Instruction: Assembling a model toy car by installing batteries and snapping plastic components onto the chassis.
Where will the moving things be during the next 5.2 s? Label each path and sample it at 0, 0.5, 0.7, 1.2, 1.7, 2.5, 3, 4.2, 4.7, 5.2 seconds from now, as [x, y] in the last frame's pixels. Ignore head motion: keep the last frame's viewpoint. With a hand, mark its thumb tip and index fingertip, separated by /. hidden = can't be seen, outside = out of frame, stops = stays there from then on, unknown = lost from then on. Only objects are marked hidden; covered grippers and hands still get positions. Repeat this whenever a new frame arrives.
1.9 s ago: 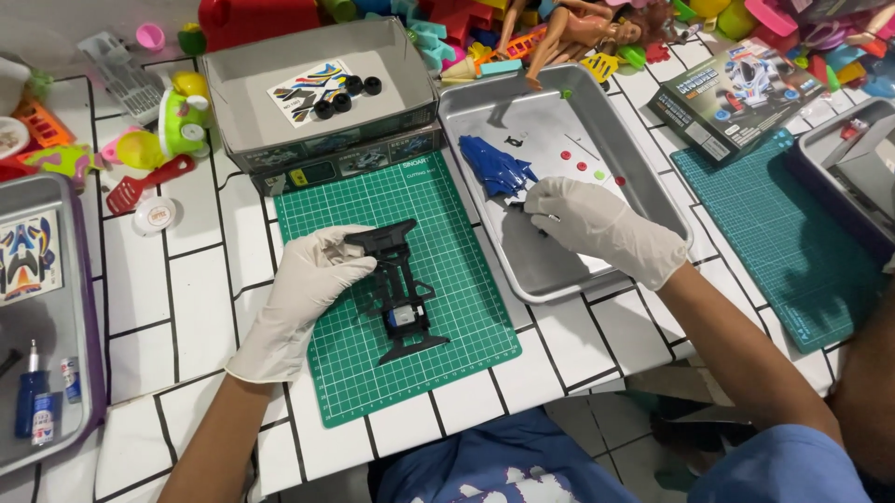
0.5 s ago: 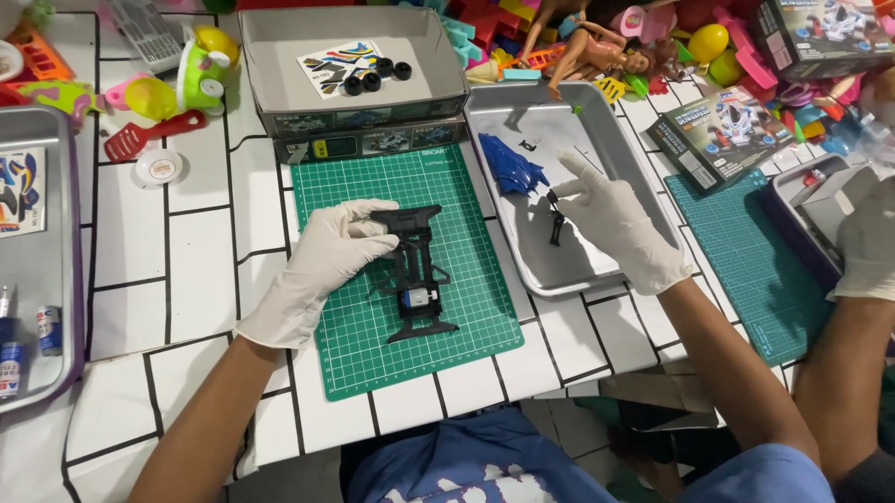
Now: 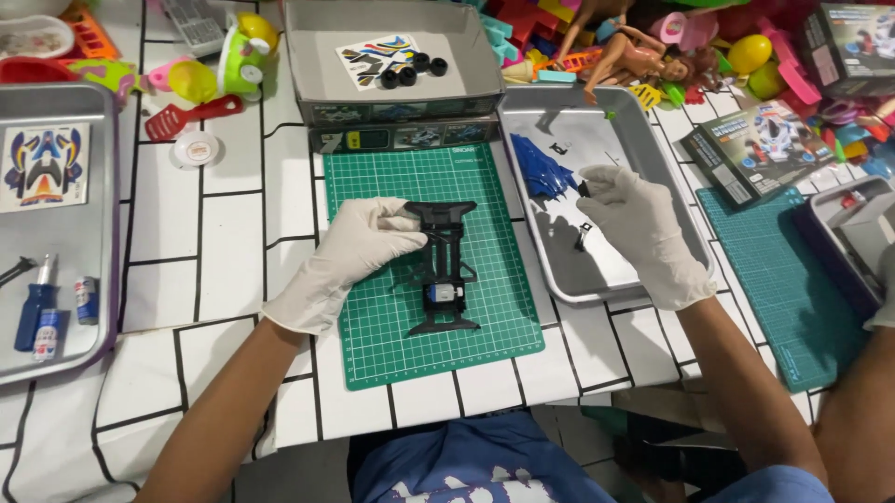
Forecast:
small black plastic cover: [583, 187] [432, 220] [431, 220] [433, 228] [481, 207] [429, 223] [427, 223] [436, 231] [441, 231] [445, 227]
left hand: [427, 240]/[418, 211] [434, 243]/[426, 214] [422, 236]/[416, 216] [418, 231]/[411, 212] [418, 231]/[415, 214] [424, 234]/[421, 210] [423, 238]/[425, 215] [420, 239]/[418, 230] [428, 236]/[429, 223] [432, 225]/[443, 233]
right hand: [580, 207]/[589, 170] [450, 219]/[431, 200] [453, 224]/[444, 213] [444, 265]/[441, 251] [482, 218]/[477, 218] [449, 227]/[440, 210] [443, 224]/[440, 212] [451, 239]/[449, 232] [451, 237]/[453, 235] [451, 228]/[466, 234]

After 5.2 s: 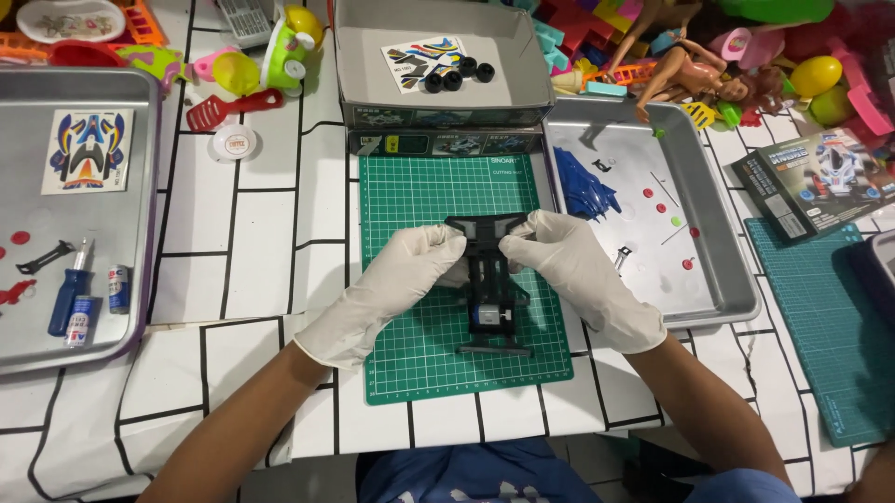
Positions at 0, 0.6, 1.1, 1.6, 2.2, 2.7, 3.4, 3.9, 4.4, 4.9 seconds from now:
black toy car chassis: [489, 282] [487, 286] [480, 288] [477, 272] [487, 268] [489, 277] [463, 231] [467, 211] [468, 228] [470, 236]
small black plastic cover: [484, 243] [484, 242] [481, 241] [480, 237] [492, 247] [496, 250] [431, 191] [436, 186] [435, 212] [435, 219]
left hand: [471, 240]/[480, 248] [476, 246]/[467, 254] [470, 242]/[468, 253] [464, 239]/[462, 236] [473, 244]/[489, 228] [510, 278]/[491, 234] [426, 201]/[425, 196] [432, 208]/[421, 193] [442, 220]/[443, 206] [444, 229]/[441, 233]
right hand: [491, 246]/[505, 252] [485, 249]/[496, 250] [490, 248]/[499, 265] [491, 246]/[493, 247] [511, 246]/[513, 237] [500, 247]/[489, 238] [533, 244]/[501, 213] [500, 241]/[502, 211] [520, 240]/[516, 211] [516, 247]/[509, 220]

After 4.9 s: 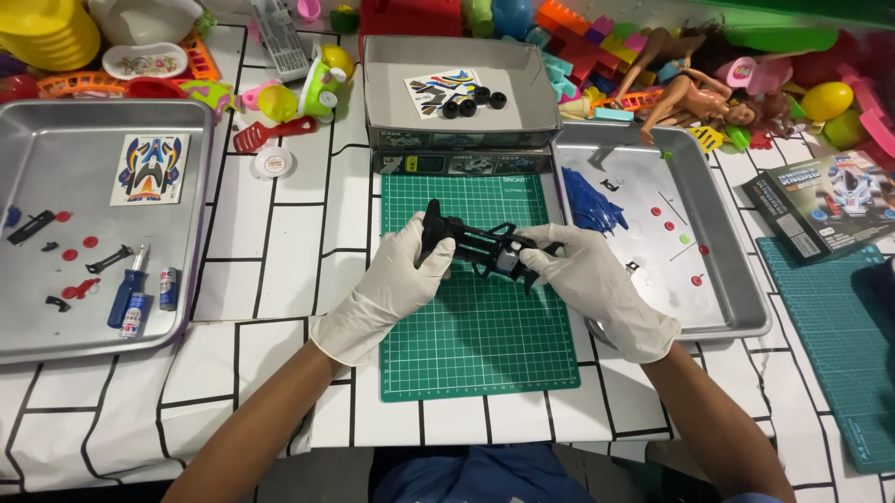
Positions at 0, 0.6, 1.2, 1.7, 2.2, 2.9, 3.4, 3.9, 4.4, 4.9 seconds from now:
black toy car chassis: [480, 247] [477, 238] [465, 256] [418, 268] [431, 275] [445, 287] stops
small black plastic cover: [447, 232] [447, 217] [435, 231] [414, 228] [432, 240] [434, 250] stops
thin metal axle: [671, 207] [671, 207] [671, 207] [671, 207] [671, 207] [671, 207] [671, 207] [652, 202] [616, 204] [624, 210]
left hand: [455, 239]/[452, 243] [448, 227]/[449, 223] [441, 233]/[440, 230] [412, 210]/[403, 216] [427, 249]/[402, 208] [404, 268]/[421, 221] [397, 261]/[418, 213] [399, 250]/[402, 200] [404, 253]/[401, 205] [410, 259]/[402, 211]
right hand: [521, 257]/[515, 233] [517, 248]/[515, 227] [534, 235]/[524, 216] [640, 189]/[626, 175] [673, 279]/[641, 251] [645, 277]/[670, 291] [695, 222]/[693, 220] [686, 221]/[693, 219] [633, 204]/[652, 202] [631, 189]/[654, 178]

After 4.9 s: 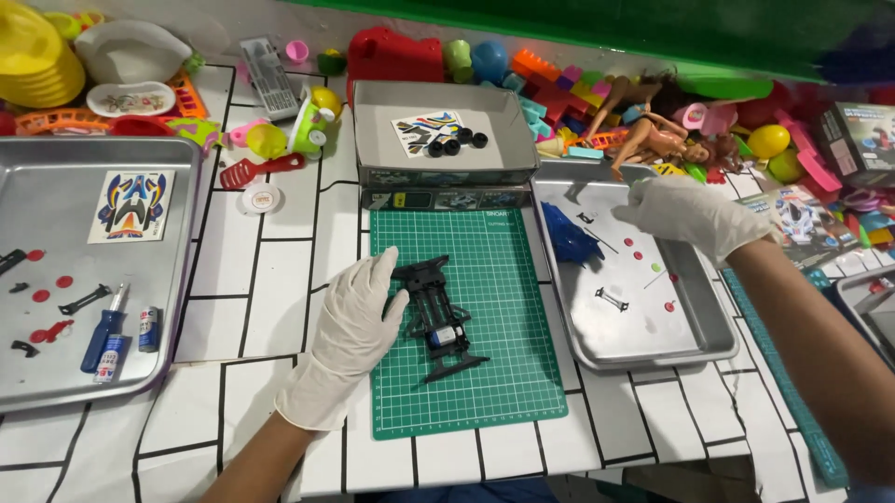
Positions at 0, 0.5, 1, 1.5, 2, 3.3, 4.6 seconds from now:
black toy wheel: [464, 136] [464, 136] [466, 138] [469, 134] [500, 283] [481, 286] [425, 270]
thin metal axle: [600, 240] [600, 240] [600, 240] [600, 240] [600, 240] [595, 235] [526, 255]
left hand: [402, 293]/[394, 247] [403, 289]/[392, 250] [405, 289]/[395, 249] [406, 290]/[395, 249] [399, 296]/[393, 250] [488, 297]/[493, 282] [439, 284]/[429, 261]
right hand: [608, 224]/[627, 213] [472, 118]/[463, 118] [479, 134]/[467, 141] [482, 134]/[463, 136] [508, 303]/[494, 295] [612, 249]/[614, 247] [550, 272]/[523, 273]

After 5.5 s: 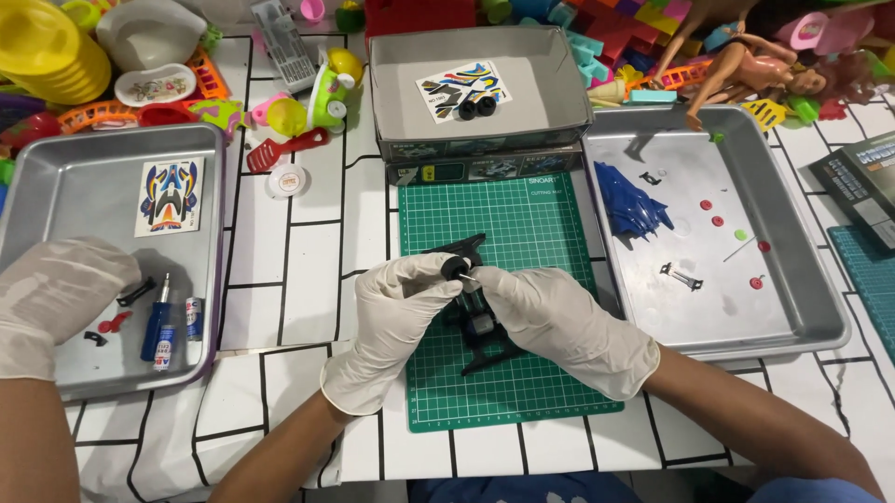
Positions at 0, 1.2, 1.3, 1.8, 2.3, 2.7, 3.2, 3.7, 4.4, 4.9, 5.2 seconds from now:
black toy car chassis: [475, 310] [475, 310] [475, 310] [475, 310] [482, 320] [475, 297] [462, 281] [468, 282] [465, 275] stops
black toy wheel: [454, 268] [471, 278] [469, 276] [486, 267] [547, 230] [563, 234] hidden hidden hidden hidden hidden
thin metal axle: [467, 278] [478, 284] [478, 280] hidden hidden hidden hidden [505, 309] [503, 308] stops
left hand: [473, 280]/[460, 256] [469, 284]/[463, 278] [468, 282]/[463, 273] [484, 266]/[486, 264] [461, 324]/[513, 266] [478, 338]/[494, 267] [489, 321]/[467, 253] [492, 316]/[464, 255] [492, 309]/[458, 251] stops
right hand: [491, 293]/[468, 260] [498, 309]/[480, 294] [493, 304]/[478, 284] [498, 274]/[487, 226] [544, 242]/[522, 211] [562, 251]/[530, 225] [557, 292]/[528, 277] [540, 348]/[511, 334] [516, 352]/[513, 338] [514, 348]/[515, 326] [534, 353]/[514, 322]

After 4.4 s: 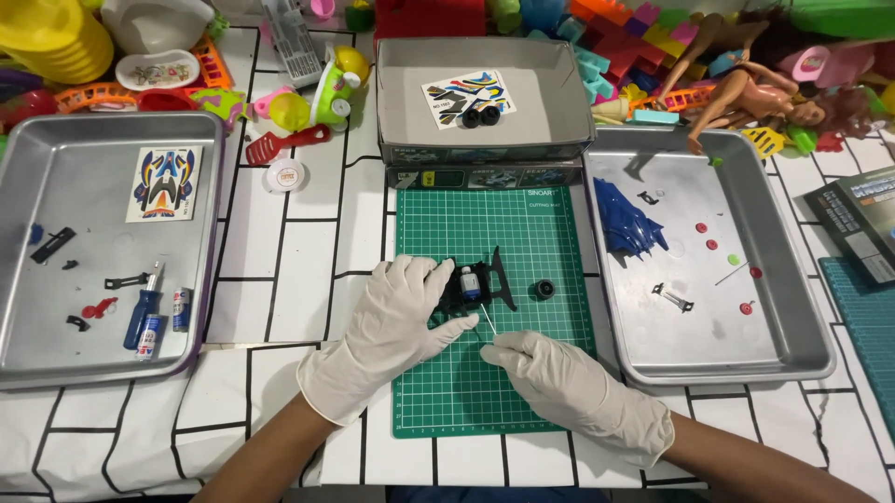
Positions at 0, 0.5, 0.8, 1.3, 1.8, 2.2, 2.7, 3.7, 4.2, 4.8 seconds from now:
thin metal axle: [488, 320] [488, 317] [486, 313] [484, 302] stops
left hand: [476, 322]/[445, 262] [475, 318]/[442, 261] [475, 320]/[442, 260] [479, 329]/[445, 270] [475, 334]/[452, 274] [473, 335]/[454, 276] [472, 338]/[456, 277] [484, 343]/[464, 270] [481, 346]/[461, 273] [488, 349]/[471, 285]
right hand: [498, 366]/[496, 351] [495, 362]/[498, 339] [515, 368]/[498, 335] [503, 339]/[488, 337] [494, 334]/[486, 327] [489, 333]/[491, 329] [519, 319]/[529, 312] [736, 263]/[725, 252] [750, 267]/[731, 254] [728, 249]/[712, 243]

